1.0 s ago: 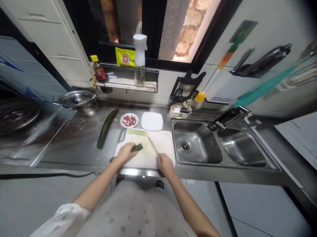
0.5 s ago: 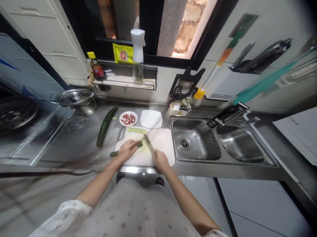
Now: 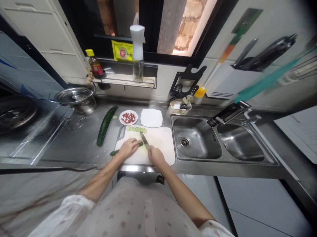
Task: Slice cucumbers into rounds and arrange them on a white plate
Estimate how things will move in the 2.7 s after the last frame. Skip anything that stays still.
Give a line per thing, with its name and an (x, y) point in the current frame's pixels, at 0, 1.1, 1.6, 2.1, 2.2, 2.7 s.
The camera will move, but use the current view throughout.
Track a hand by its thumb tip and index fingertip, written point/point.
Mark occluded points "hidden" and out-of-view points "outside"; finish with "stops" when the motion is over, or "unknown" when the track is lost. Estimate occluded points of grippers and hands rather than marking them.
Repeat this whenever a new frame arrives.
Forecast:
right hand: (150, 150)/(150, 149) (152, 156)/(150, 155) (148, 149)/(146, 146) (149, 151)/(147, 149) (149, 149)/(146, 148) (148, 148)/(146, 146)

